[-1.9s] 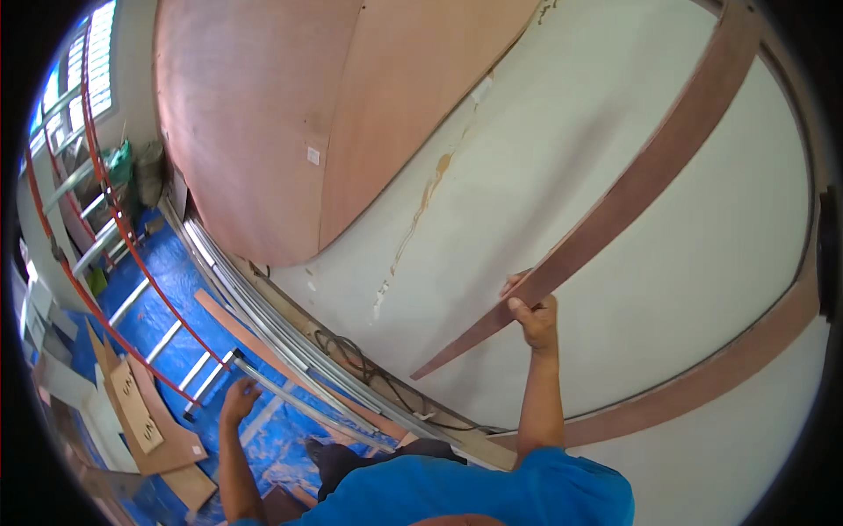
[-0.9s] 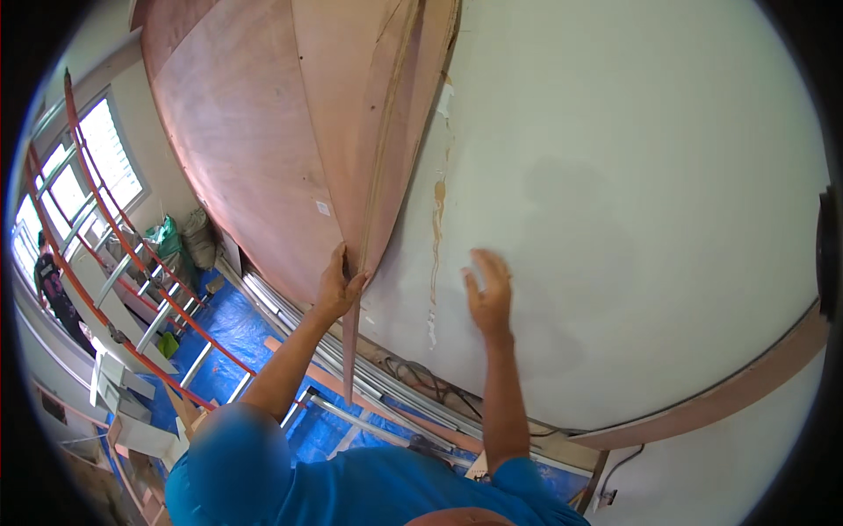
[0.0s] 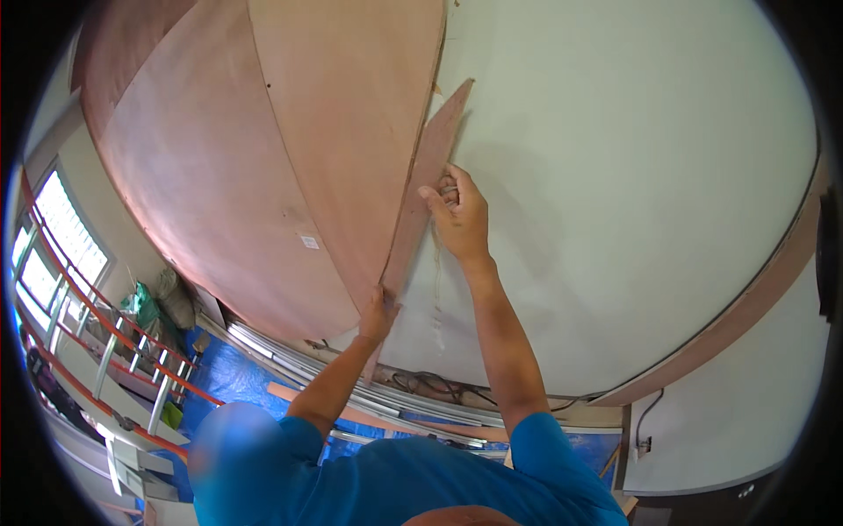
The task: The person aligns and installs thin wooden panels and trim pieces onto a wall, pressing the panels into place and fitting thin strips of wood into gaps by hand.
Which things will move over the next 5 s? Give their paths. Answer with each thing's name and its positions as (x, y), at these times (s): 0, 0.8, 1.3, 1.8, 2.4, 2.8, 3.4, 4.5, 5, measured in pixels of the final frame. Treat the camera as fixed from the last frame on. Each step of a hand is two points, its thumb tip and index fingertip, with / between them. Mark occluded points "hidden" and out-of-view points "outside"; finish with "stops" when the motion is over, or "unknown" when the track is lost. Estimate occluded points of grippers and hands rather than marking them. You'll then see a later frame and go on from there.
long thin plywood strip: (410, 234) (403, 232) (368, 226) (353, 215) (357, 219) (356, 221) (396, 245) (400, 243) (433, 248)
left hand: (398, 306)/(383, 285) (392, 298)/(378, 283) (378, 292)/(354, 273) (355, 270)/(333, 260) (363, 274)/(339, 260) (362, 274)/(339, 258) (395, 295)/(376, 285) (401, 280)/(384, 287) (403, 290)/(401, 288)
right hand: (425, 192)/(442, 169) (417, 188)/(436, 154) (382, 185)/(399, 167) (376, 184)/(391, 172) (379, 179)/(395, 169) (375, 179)/(395, 171) (410, 201)/(429, 181) (414, 193)/(426, 184) (472, 200)/(491, 191)

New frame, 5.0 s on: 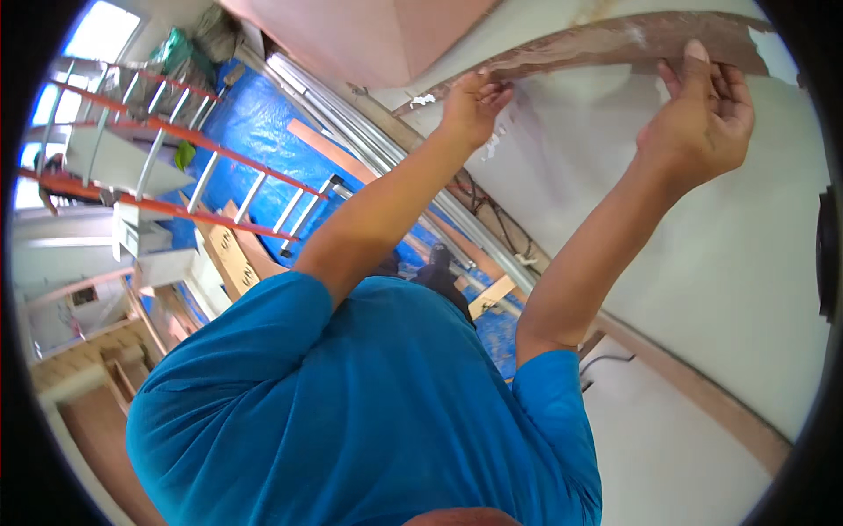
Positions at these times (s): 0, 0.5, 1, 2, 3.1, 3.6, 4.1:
long thin plywood strip: (566, 50) (611, 195) (604, 180) (533, 21) outside outside outside
left hand: (487, 75)/(486, 71) (511, 141)/(517, 147) (504, 123)/(507, 130) (454, 60)/(448, 52) (413, 51)/(428, 46) (416, 54)/(425, 51) (436, 45)/(426, 38)
right hand: (690, 45)/(715, 62) (683, 251)/(703, 251) (669, 236)/(694, 236) (585, 11)/(604, 14) outside outside outside

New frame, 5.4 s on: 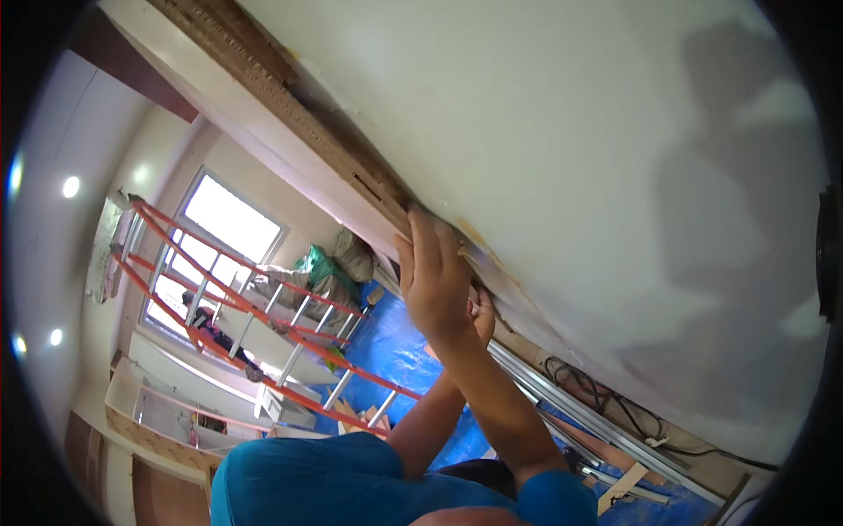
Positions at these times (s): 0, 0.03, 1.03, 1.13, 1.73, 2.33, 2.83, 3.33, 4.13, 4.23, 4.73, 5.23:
long thin plywood strip: (406, 205) (407, 203) hidden hidden (499, 141) (531, 222) (533, 249) (507, 193) (469, 147) (478, 150) (490, 105) (482, 100)
left hand: (480, 304)/(477, 292) (478, 303)/(474, 292) (478, 289)/(490, 279) (479, 289)/(490, 277) (480, 291)/(488, 277) (487, 288)/(497, 277) (493, 289)/(499, 280) (497, 284)/(503, 282) (498, 284)/(502, 283) (502, 285)/(506, 281) (502, 287)/(508, 280) (492, 285)/(498, 277)
right hand: (402, 236)/(418, 207) (401, 236)/(416, 207) (337, 160)/(351, 101) (340, 154)/(354, 98) (389, 191)/(413, 143) (440, 242)/(462, 220) (469, 265)/(481, 245) (415, 200)/(459, 136) (370, 132)/(364, 55) (369, 143)/(357, 70) (360, 125)/(364, 47) (364, 126)/(354, 40)

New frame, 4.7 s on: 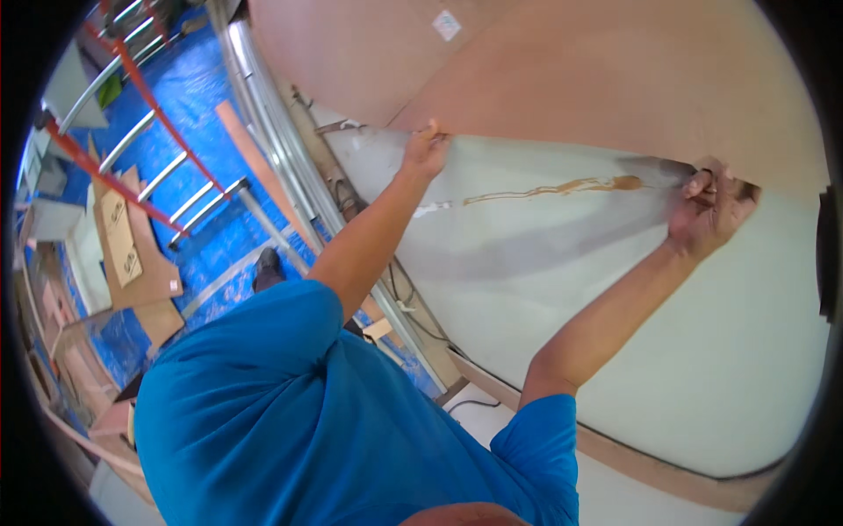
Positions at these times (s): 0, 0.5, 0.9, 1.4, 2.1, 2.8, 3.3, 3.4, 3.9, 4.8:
long thin plywood strip: (685, 167) (687, 161) (667, 159) (532, 177) (533, 234) (540, 162) (398, 189) (422, 211) (518, 269) (587, 180)
left hand: (428, 119)/(434, 116) (425, 111)/(431, 108) (390, 111)/(414, 108) (404, 131)/(420, 142) (429, 186)/(436, 194) (482, 287)/(469, 218) (412, 171)/(429, 191) (407, 171)/(426, 193) (427, 199)/(441, 212) (479, 146)/(480, 150)
right hand: (722, 174)/(745, 163) (715, 156)/(750, 160) (724, 169)/(742, 160) (661, 235)/(688, 224) (716, 336)/(747, 326) (705, 9)/outside (397, 211)/(434, 126) (422, 277)/(455, 204) (571, 316)/(563, 278) (618, 204)/(615, 180)

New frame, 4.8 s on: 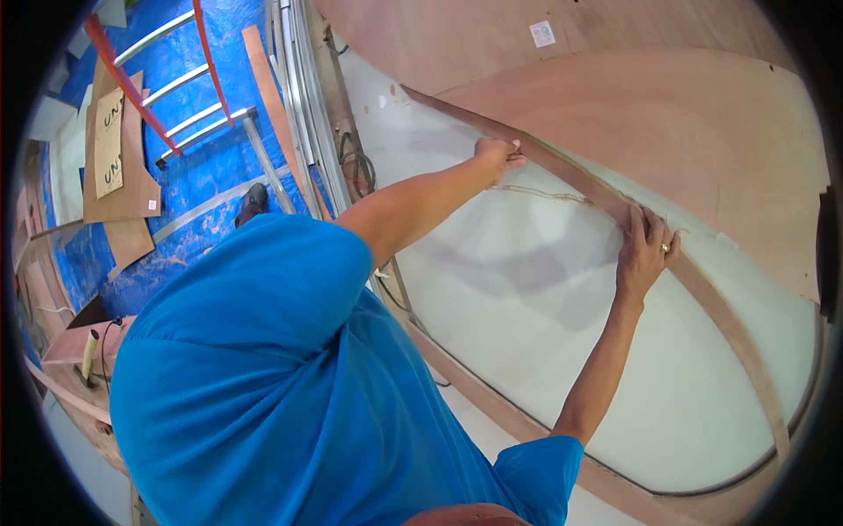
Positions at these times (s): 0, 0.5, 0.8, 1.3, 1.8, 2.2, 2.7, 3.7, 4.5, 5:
long thin plywood strip: (606, 197) (645, 221) (656, 213) (619, 204) (625, 176) (633, 188) (643, 183) (663, 195) (648, 186) (655, 189)
left hand: (515, 140)/(514, 143) (510, 146)/(506, 133) (476, 111)/(483, 109) (481, 114)/(484, 109) (480, 111)/(477, 102) (480, 101)/(482, 99) (483, 99)/(478, 98) (495, 99)/(493, 97) (494, 103)/(466, 99) (502, 100)/(478, 97)
right hand: (631, 224)/(634, 204) (618, 212)/(619, 197) (613, 200)/(616, 189) (589, 192)/(592, 177) (622, 194)/(633, 181) (632, 198)/(652, 189) (644, 200)/(668, 191) (669, 208)/(694, 206) (646, 198)/(675, 197) (646, 197)/(678, 196)

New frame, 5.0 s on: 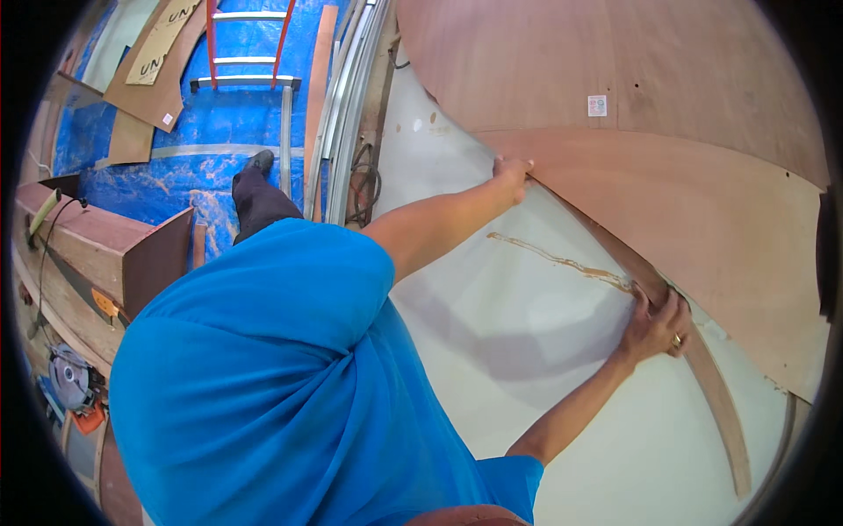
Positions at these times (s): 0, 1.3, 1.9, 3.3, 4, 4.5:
long thin plywood strip: (651, 283) (672, 294) (673, 304) (678, 287) (633, 221) (609, 201)
left hand: (534, 163)/(512, 153) (559, 175)/(550, 167) (559, 169)/(548, 161) (527, 143)/(531, 148) (503, 138)/(508, 144) (499, 140)/(505, 141)
right hand: (643, 286)/(673, 291) (681, 319)/(710, 324) (670, 307)/(701, 311) (684, 348)/(715, 354) (605, 269)/(613, 258) (582, 252)/(593, 242)

